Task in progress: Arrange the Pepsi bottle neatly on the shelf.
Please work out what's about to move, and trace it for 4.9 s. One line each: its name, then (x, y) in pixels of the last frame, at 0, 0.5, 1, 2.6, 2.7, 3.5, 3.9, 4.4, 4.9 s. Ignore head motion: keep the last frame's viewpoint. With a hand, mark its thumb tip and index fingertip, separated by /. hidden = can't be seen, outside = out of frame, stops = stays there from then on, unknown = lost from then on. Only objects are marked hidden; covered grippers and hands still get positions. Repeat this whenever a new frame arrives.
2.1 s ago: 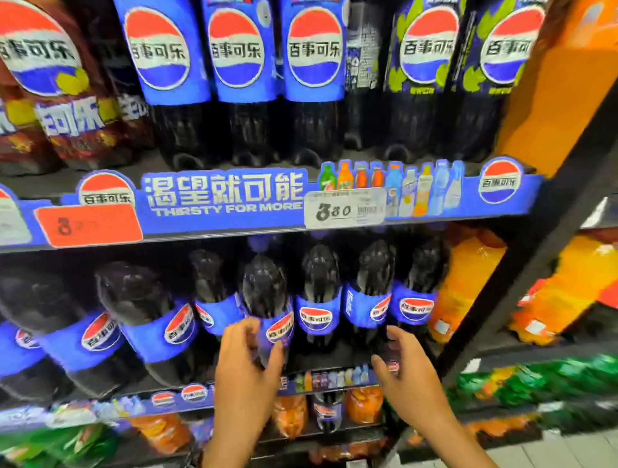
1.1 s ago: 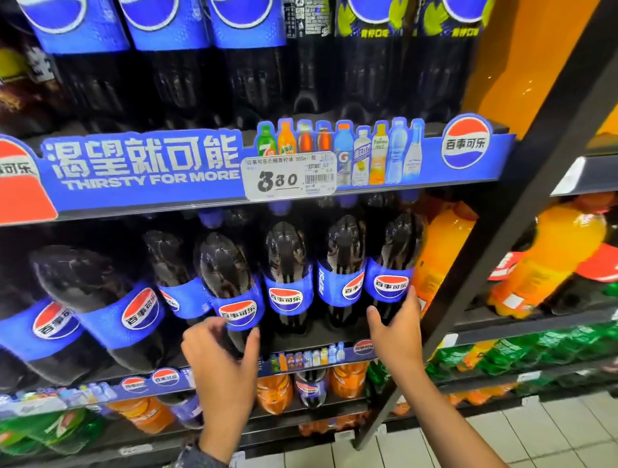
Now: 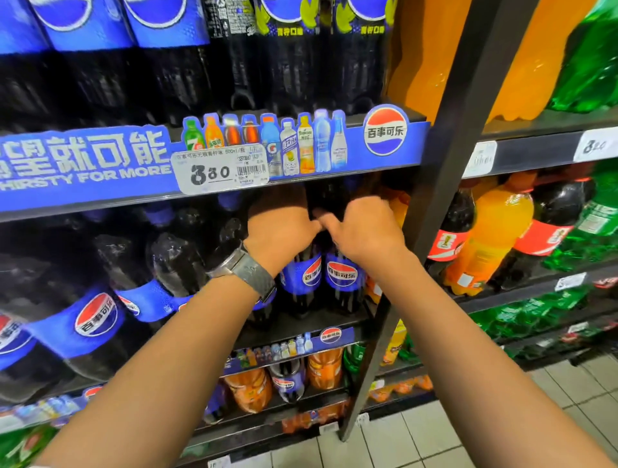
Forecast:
slim blue-label Pepsi bottle: (344, 270) (347, 261) (344, 265) (315, 255) stops
slim blue-label Pepsi bottle: (301, 268) (301, 265) (299, 266) (261, 259) stops
slim blue-label Pepsi bottle: (182, 275) (182, 275) (182, 275) (181, 293) (183, 293) (189, 298) stops
slim blue-label Pepsi bottle: (135, 288) (135, 288) (135, 288) (135, 288) (135, 288) (134, 294) (133, 297) stops
left hand: (324, 208)/(299, 196) (317, 230)/(300, 173) (313, 235)/(296, 179) (189, 273)/(144, 215) (190, 273)/(143, 216) (35, 283)/outside (25, 288)/outside (40, 291)/(4, 246) (8, 298)/outside
right hand: (322, 205)/(354, 225) (335, 209)/(351, 213) (325, 211)/(349, 218) (217, 205)/(221, 185) (217, 208)/(221, 187) unknown

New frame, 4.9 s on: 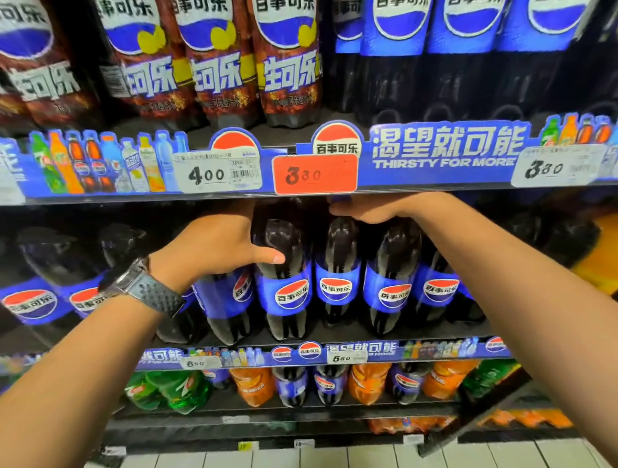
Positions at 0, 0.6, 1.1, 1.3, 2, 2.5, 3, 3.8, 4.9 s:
slim blue-label Pepsi bottle: (338, 273) (335, 275) (336, 279) (334, 280) (324, 288) (324, 288) (324, 288) (324, 288) hidden
large blue-label Pepsi bottle: (285, 282) (285, 282) (284, 282) (282, 282) (279, 281) (279, 283) (280, 282) (274, 286) (254, 290)
large blue-label Pepsi bottle: (225, 291) (225, 291) (225, 291) (225, 291) (213, 284) (212, 285) (219, 285) (210, 287) (198, 280)
large blue-label Pepsi bottle: (140, 265) (140, 265) (140, 265) (140, 265) (140, 265) (140, 265) (140, 265) (140, 265) (142, 288)
large blue-label Pepsi bottle: (75, 285) (75, 285) (75, 285) (75, 285) (75, 285) (75, 285) (75, 285) (75, 285) (101, 294)
left hand: (283, 258)/(264, 196) (291, 255)/(271, 207) (291, 258)/(277, 190) (281, 249)/(265, 181) (224, 234)/(199, 196) (225, 245)/(205, 194) (218, 254)/(208, 204) (200, 246)/(181, 184) (74, 245)/(53, 190)
right hand: (329, 212)/(330, 213) (326, 212)/(334, 212) (327, 214)/(336, 211) (326, 218)/(332, 202) (246, 229)/(265, 195) (243, 228)/(267, 201) (245, 228)/(268, 200) (240, 228)/(262, 193) (110, 231)/(129, 208)

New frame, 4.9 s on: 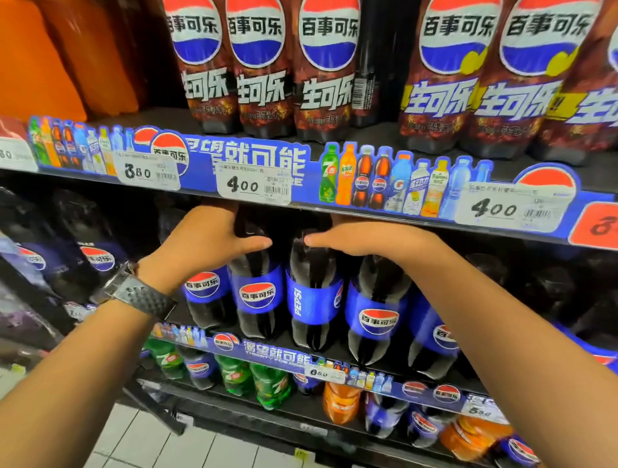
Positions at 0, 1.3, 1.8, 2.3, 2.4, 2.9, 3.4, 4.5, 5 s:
large blue-label Pepsi bottle: (258, 287) (235, 278) (222, 277) (230, 279) (230, 279) (232, 280) (216, 283) stops
large blue-label Pepsi bottle: (206, 285) (206, 285) (206, 285) (191, 269) (191, 270) (187, 270) (183, 263) stops
left hand: (268, 242)/(257, 186) (251, 251)/(263, 190) (180, 220)/(158, 197) (200, 241)/(183, 195) (198, 241)/(185, 193) (191, 245)/(181, 189) (122, 228)/(127, 217) unknown
right hand: (303, 235)/(310, 212) (276, 235)/(307, 200) (232, 231)/(259, 216) (214, 229)/(246, 195) (215, 230)/(248, 196) (217, 231)/(250, 194) (156, 231)/(155, 214) (39, 209)/(90, 163) (21, 213)/(75, 171)

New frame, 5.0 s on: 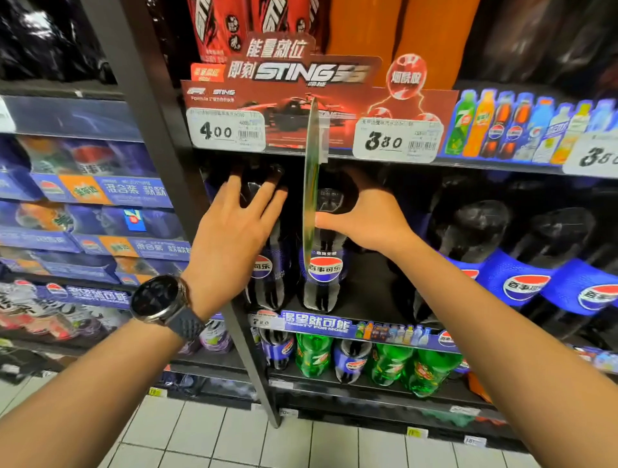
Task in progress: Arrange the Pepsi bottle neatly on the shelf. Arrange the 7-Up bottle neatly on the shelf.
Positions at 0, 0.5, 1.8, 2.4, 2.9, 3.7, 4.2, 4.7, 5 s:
large blue-label Pepsi bottle: (277, 347) (277, 347) (277, 347) (282, 349) (282, 351) (282, 352) (284, 355) (285, 359) (311, 389)
right hand: (305, 214)/(332, 160) (311, 221)/(346, 179) (314, 341)/(326, 330) (304, 340)/(309, 296) (305, 338)/(318, 304) (301, 335)/(314, 300) (300, 334)/(315, 308) (301, 341)/(314, 309) (368, 347)/(374, 323)

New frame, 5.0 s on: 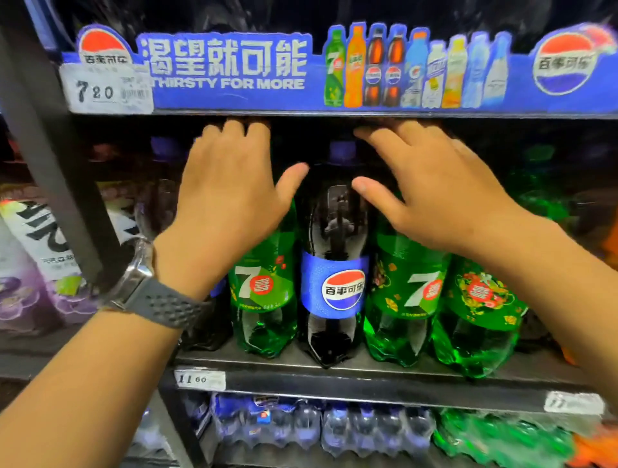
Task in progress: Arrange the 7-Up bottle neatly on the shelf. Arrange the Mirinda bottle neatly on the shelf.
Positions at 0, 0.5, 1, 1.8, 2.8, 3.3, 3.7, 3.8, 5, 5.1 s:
large blue-label Pepsi bottle: (334, 270) (337, 270) (339, 272) (349, 284) (349, 284) (349, 284) (349, 284) (349, 284) hidden hidden
green 7-Up bottle: (406, 280) (416, 268) (414, 268) (418, 270) (403, 268) (399, 273) (397, 292) stops
green 7-Up bottle: (485, 294) (485, 294) (485, 294) (492, 276) (481, 271) (479, 274) (478, 287) stops
large blue-label Pepsi bottle: hidden (539, 276) (539, 276) (539, 276) (539, 276) (539, 276) (539, 276) (539, 276) (556, 264) (561, 262)
left hand: (301, 163)/(253, 139) (374, 216)/(327, 132) (368, 217)/(335, 133) (465, 204)/(469, 104) (470, 212)/(450, 146) (503, 191)/(457, 129) (561, 189)/(529, 127) (561, 189)/(521, 131) (601, 191)/(588, 123) outside/(582, 143)
right hand: (356, 180)/(364, 129) (404, 215)/(446, 121) (411, 216)/(434, 129) (505, 192)/(539, 136) (490, 209)/(519, 127) (497, 217)/(521, 132) (596, 165)/(617, 109) outside outside outside

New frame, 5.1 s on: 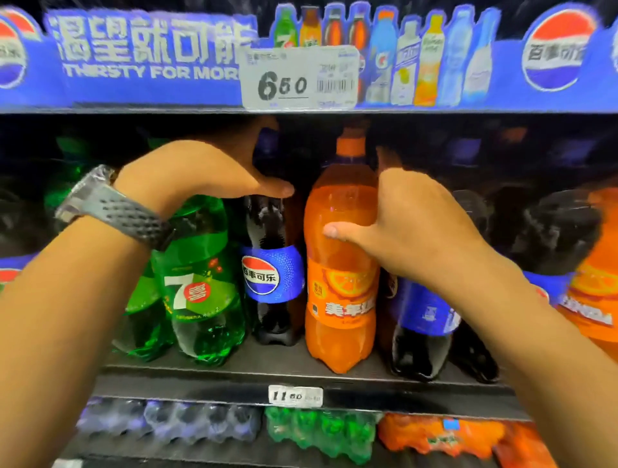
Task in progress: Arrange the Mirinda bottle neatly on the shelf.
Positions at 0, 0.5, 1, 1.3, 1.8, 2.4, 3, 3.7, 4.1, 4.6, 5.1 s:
large blue-label Pepsi bottle: (273, 259) (270, 263) (269, 271) (273, 270) (278, 275) stops
orange Mirinda bottle: (342, 268) (339, 272) (341, 277) (347, 278) (356, 280) (350, 275) (345, 276) (342, 274) (357, 307) stops
large blue-label Pepsi bottle: (427, 297) (427, 297) (427, 297) (427, 297) (436, 286) (433, 284) (428, 283) (425, 280) (430, 291) stops
large blue-label Pepsi bottle: (536, 270) (536, 270) (536, 270) (536, 270) (536, 270) (536, 270) (536, 270) (536, 270) (536, 270) (540, 285) (536, 285)
orange Mirinda bottle: (591, 285) (591, 285) (591, 285) (591, 285) (591, 285) (591, 285) (591, 285) (591, 285) (591, 285) outside outside
left hand: (292, 197)/(277, 136) (298, 209)/(287, 145) (293, 209)/(280, 146) (306, 206)/(283, 137) (387, 162)/(381, 124) (392, 209)/(382, 128) (387, 207)/(382, 125) (399, 204)/(383, 128) (585, 192)/(545, 117) outside/(594, 134) outside/(593, 135)
right hand: (325, 223)/(381, 151) (316, 234)/(361, 174) (314, 235)/(371, 206) (352, 220)/(386, 143) (446, 204)/(482, 152) (421, 216)/(457, 145) (422, 229)/(449, 122) (436, 230)/(474, 115) outside outside outside

